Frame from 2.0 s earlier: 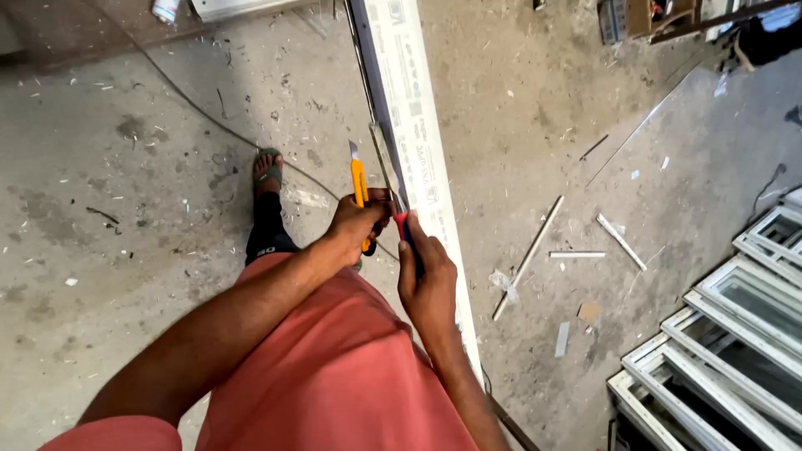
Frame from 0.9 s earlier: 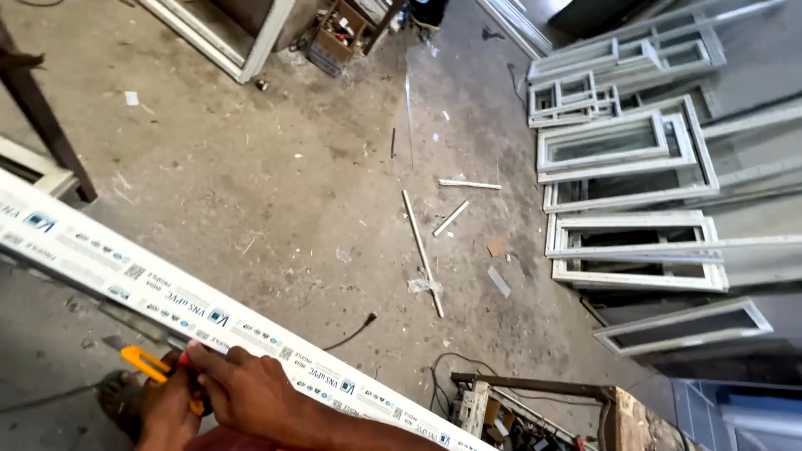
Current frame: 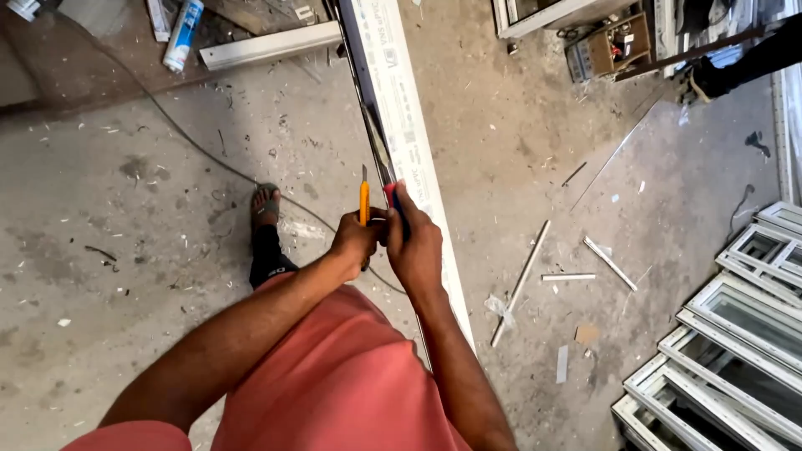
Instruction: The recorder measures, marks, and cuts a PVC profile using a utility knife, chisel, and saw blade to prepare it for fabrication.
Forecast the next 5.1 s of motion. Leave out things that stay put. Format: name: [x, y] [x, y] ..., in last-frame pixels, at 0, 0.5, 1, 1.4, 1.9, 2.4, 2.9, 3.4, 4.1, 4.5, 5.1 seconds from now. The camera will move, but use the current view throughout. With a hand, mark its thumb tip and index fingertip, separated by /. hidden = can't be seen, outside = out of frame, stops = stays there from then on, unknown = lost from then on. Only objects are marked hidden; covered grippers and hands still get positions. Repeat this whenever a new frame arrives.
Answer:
yellow utility knife: [365, 207] [365, 212] [346, 161] [352, 157] [351, 156] [353, 159] [330, 109] [329, 86] stops
chisel with red and blue handle: [388, 185] [387, 186] [379, 142] [369, 115] [366, 94] [375, 106] [377, 82] [363, 64] [359, 44] [356, 48] outside
long white PVC profile: [420, 188] [417, 182] [411, 162] [406, 145] [405, 138] [402, 127] [407, 118] [397, 103] [395, 92] [391, 84] [395, 78]
left hand: [390, 223]/[391, 222] [386, 226]/[390, 221] [373, 175]/[375, 175] [376, 178]/[375, 179] [373, 177]/[376, 178] [373, 175]/[376, 177] [364, 122]/[366, 118] [357, 109]/[356, 108] [359, 108]/[359, 107] [356, 103]/[356, 100] [355, 109]/[358, 111]
right hand: [396, 214]/[404, 185] [392, 203]/[399, 174] [385, 172]/[392, 141] [377, 150]/[387, 118] [374, 129]/[384, 95] [382, 130]/[388, 98] [381, 112]/[388, 83] [371, 98]/[379, 66] [367, 79]/[374, 44] [364, 73]/[371, 40] [353, 35]/[361, 6]

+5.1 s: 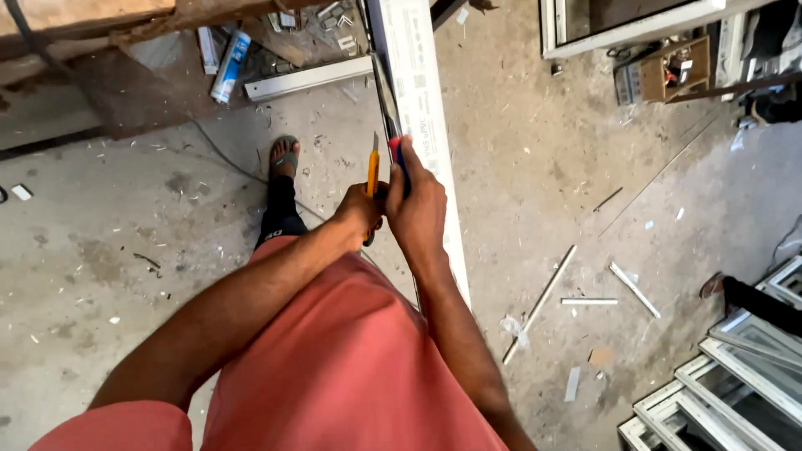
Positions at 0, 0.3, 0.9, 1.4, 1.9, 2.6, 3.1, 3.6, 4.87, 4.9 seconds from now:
yellow utility knife: [372, 179] [370, 185] [370, 179] [361, 153] [353, 83] [351, 116] [353, 193] [357, 158] [371, 212] [374, 210]
chisel with red and blue handle: [395, 139] [394, 151] [379, 126] [472, 210] [467, 227] [465, 229] [466, 238] [429, 251] [417, 233] [420, 234]
long white PVC profile: [434, 175] [427, 161] [428, 168] [430, 210] [429, 210] [435, 237] [445, 260] [441, 227] stops
left hand: [392, 203]/[395, 204] [390, 204]/[394, 202] [385, 196]/[385, 203] [358, 152]/[372, 129] [320, 59]/[365, 33] [331, 109]/[377, 80] [383, 199]/[390, 189] [405, 175]/[401, 169] [404, 222]/[401, 215] [404, 222]/[401, 216]
right hand: [398, 172]/[407, 142] [395, 174]/[403, 145] [375, 154]/[391, 120] [452, 243]/[464, 223] [455, 258]/[466, 240] [452, 263]/[467, 246] [452, 271]/[478, 250] [428, 289]/[447, 261] [421, 279]/[427, 247] [420, 279]/[426, 246]

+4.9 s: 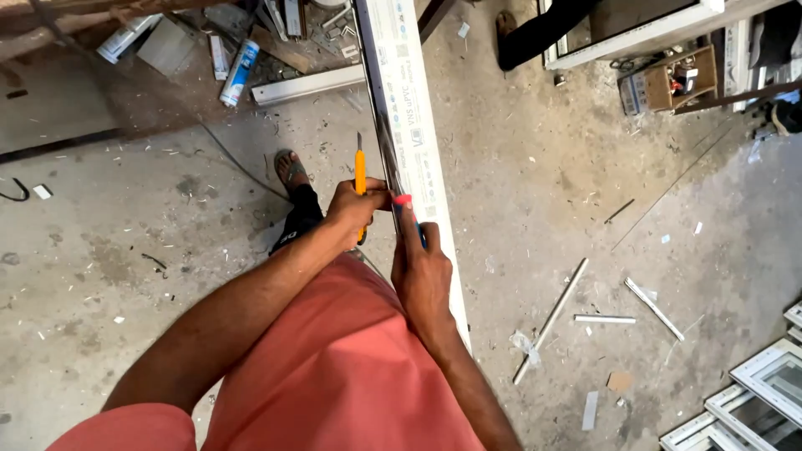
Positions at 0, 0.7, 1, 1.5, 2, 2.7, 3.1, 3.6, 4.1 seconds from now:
yellow utility knife: [361, 180] [360, 182] [360, 179] [360, 177] [361, 176] [358, 181] [358, 182] [356, 175] [349, 168]
chisel with red and blue handle: [400, 193] [390, 169] [389, 150] [382, 132] [382, 112] [381, 104] [380, 97] [367, 42] [353, 24]
long white PVC profile: [426, 200] [426, 194] [427, 185] [426, 185] [433, 193] [433, 207] [435, 204] [429, 184] [420, 186]
left hand: [390, 193]/[389, 190] [388, 195]/[388, 197] [388, 199]/[391, 194] [384, 191]/[381, 203] [371, 180]/[380, 187] [381, 188]/[380, 201] [378, 186]/[378, 202] [383, 202]/[382, 202] [378, 191]/[385, 188]
right hand: [400, 240]/[405, 204] [390, 215]/[394, 173] [391, 207]/[393, 161] [383, 180]/[392, 135] [380, 159]/[387, 113] [380, 161]/[384, 112] [378, 152]/[381, 104] [371, 103]/[370, 51] [363, 84]/[359, 30]

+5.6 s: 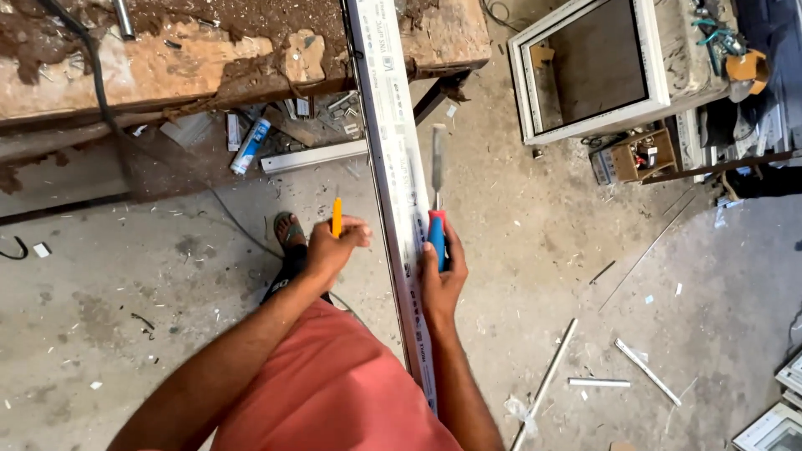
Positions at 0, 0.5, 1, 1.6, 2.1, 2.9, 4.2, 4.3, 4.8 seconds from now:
yellow utility knife: [336, 222] [349, 46] [352, 32] outside outside outside outside outside outside
chisel with red and blue handle: [437, 208] [437, 159] [432, 144] [433, 88] [423, 32] outside stops
long white PVC profile: [411, 263] [409, 235] [401, 215] [399, 196] [397, 190] [397, 190] [414, 170] stops
left hand: [364, 231]/[365, 226] [360, 76]/[342, 41] [348, 42]/[341, 43] outside outside outside outside outside outside
right hand: [425, 241]/[440, 220] [420, 184]/[437, 169] [413, 162]/[435, 155] [425, 102]/[441, 91] [426, 37]/[433, 25] outside outside outside outside

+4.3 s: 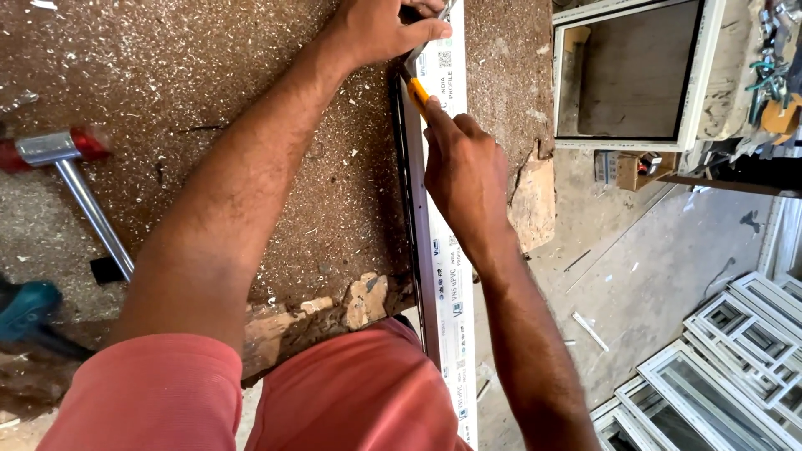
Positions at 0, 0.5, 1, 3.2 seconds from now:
right hand: [434, 132]/[430, 101] [433, 128]/[430, 99] [431, 129]/[424, 91] [436, 148]/[430, 115]

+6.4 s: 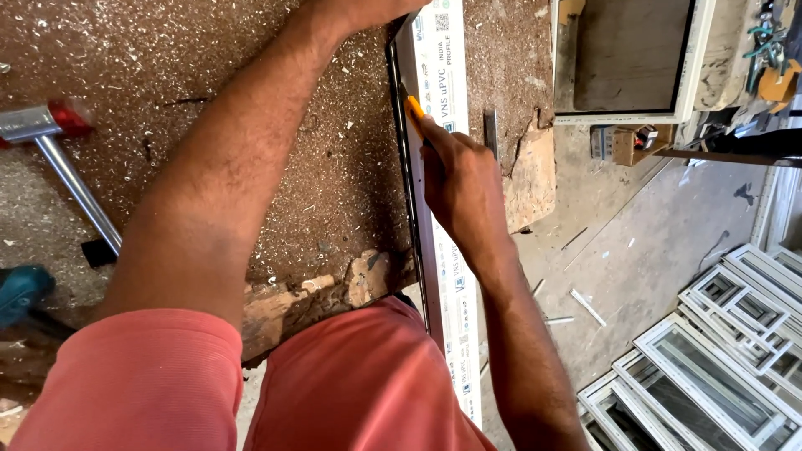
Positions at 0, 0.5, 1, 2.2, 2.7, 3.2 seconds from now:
yellow utility knife: [416, 110] [423, 167] [445, 277] [347, 260] [497, 305] [443, 217]
long white PVC profile: hidden hidden [457, 266] [532, 234] [463, 321] [444, 340]
right hand: [429, 147]/[424, 120] [435, 208]/[430, 172] [456, 318]/[452, 289] [369, 279]/[362, 259] [493, 325]/[492, 311] [451, 254]/[463, 224]

